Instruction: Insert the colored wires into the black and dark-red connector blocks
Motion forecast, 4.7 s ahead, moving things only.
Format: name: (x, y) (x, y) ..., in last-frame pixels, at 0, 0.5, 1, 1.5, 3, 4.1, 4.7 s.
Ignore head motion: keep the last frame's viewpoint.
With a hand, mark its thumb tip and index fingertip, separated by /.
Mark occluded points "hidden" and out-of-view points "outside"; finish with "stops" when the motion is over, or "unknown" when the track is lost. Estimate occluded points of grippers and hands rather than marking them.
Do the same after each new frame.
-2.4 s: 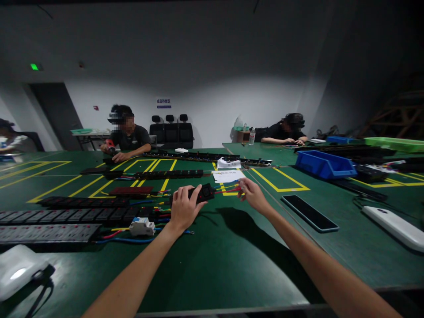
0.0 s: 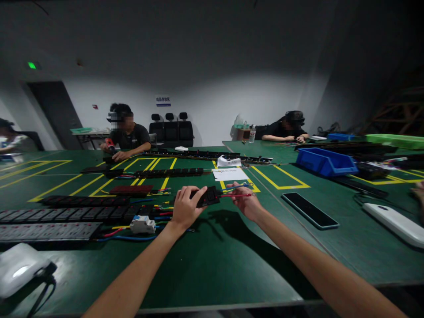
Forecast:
right hand: (231, 184)/(229, 185) (229, 187)/(227, 191) (227, 187)/(230, 192) (225, 188)/(223, 192) (224, 190)/(224, 194) (228, 186)/(226, 190) (228, 185)/(228, 191)

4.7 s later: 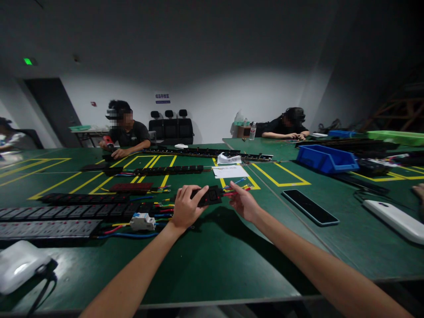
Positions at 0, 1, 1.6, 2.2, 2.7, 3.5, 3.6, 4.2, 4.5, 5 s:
right hand: (228, 182)/(228, 188) (233, 177)/(229, 183) (236, 177)/(233, 183) (233, 178)/(230, 184) (229, 183)/(228, 189) (230, 183)/(230, 189) (230, 183)/(231, 189) (228, 184)/(230, 188) stops

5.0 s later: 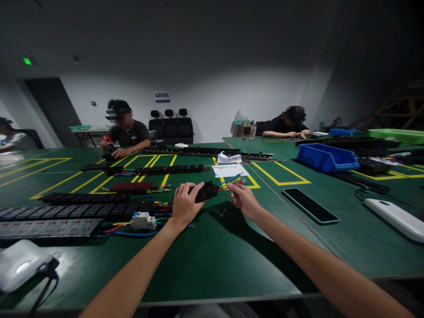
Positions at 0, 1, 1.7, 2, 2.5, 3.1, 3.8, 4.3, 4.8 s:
left hand: (204, 197)/(203, 183) (204, 200)/(205, 185) (203, 198)/(203, 184) (199, 196)/(200, 183) (196, 197)/(198, 182) (194, 194)/(194, 181) (198, 197)/(200, 182) (197, 197)/(200, 182) (199, 199)/(203, 183)
right hand: (226, 184)/(231, 187) (227, 190)/(229, 190) (226, 185)/(230, 190) (239, 178)/(241, 180) (235, 187)/(234, 189) (228, 195)/(231, 200) (228, 195)/(226, 190) (228, 193)/(227, 186) (231, 195)/(223, 184)

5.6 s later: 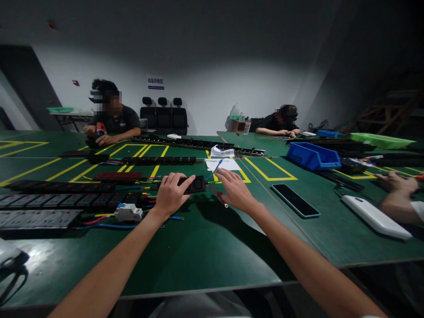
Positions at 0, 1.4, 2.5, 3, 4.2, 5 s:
left hand: (189, 191)/(193, 176) (191, 193)/(196, 178) (190, 192)/(195, 176) (192, 194)/(197, 178) (183, 183)/(185, 169) (188, 186)/(190, 172)
right hand: (223, 192)/(214, 175) (220, 192)/(212, 180) (222, 184)/(217, 180) (222, 192)/(216, 171) (215, 186)/(218, 189) (221, 176)/(230, 177)

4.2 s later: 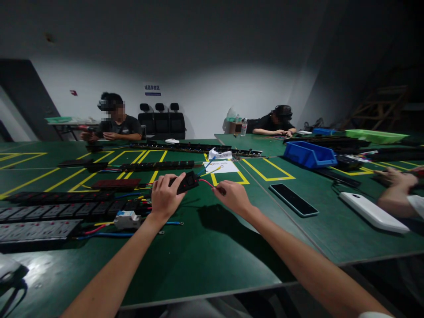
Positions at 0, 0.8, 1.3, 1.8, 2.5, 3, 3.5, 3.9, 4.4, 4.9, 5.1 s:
black connector block with colored wires: (185, 183) (188, 185) (183, 183) (189, 186) (198, 197) (191, 188) stops
left hand: (182, 188)/(183, 174) (187, 190)/(188, 176) (186, 187)/(183, 173) (192, 191)/(190, 177) (200, 203)/(200, 187) (193, 193)/(192, 179) (189, 192)/(189, 178) (191, 194)/(192, 180) (188, 191)/(187, 177) (188, 191)/(188, 178) (188, 192)/(190, 179)
right hand: (214, 189)/(217, 192) (219, 179)/(228, 180) (227, 171)/(233, 179) (223, 175)/(223, 179) (217, 184)/(219, 185) (222, 180)/(223, 179) (224, 180)/(226, 176) (234, 178)/(232, 174) (226, 176)/(225, 176) (232, 171)/(234, 172) (227, 172)/(229, 175)

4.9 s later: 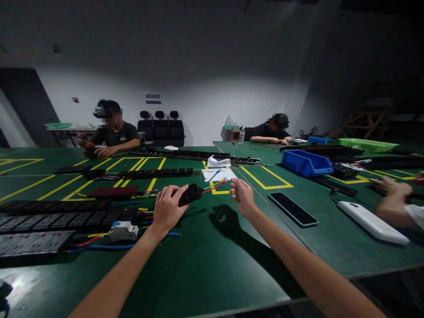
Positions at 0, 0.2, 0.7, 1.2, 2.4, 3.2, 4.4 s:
left hand: (186, 200)/(187, 186) (187, 201)/(189, 187) (185, 197)/(184, 184) (194, 204)/(193, 189) (190, 197)/(186, 183) (187, 202)/(192, 189) (188, 206)/(193, 191)
right hand: (231, 180)/(233, 180) (226, 181)/(229, 184) (228, 180)/(231, 186) (227, 179)/(226, 186) (228, 180)/(222, 183) (231, 180)/(228, 179) (221, 187)/(222, 190)

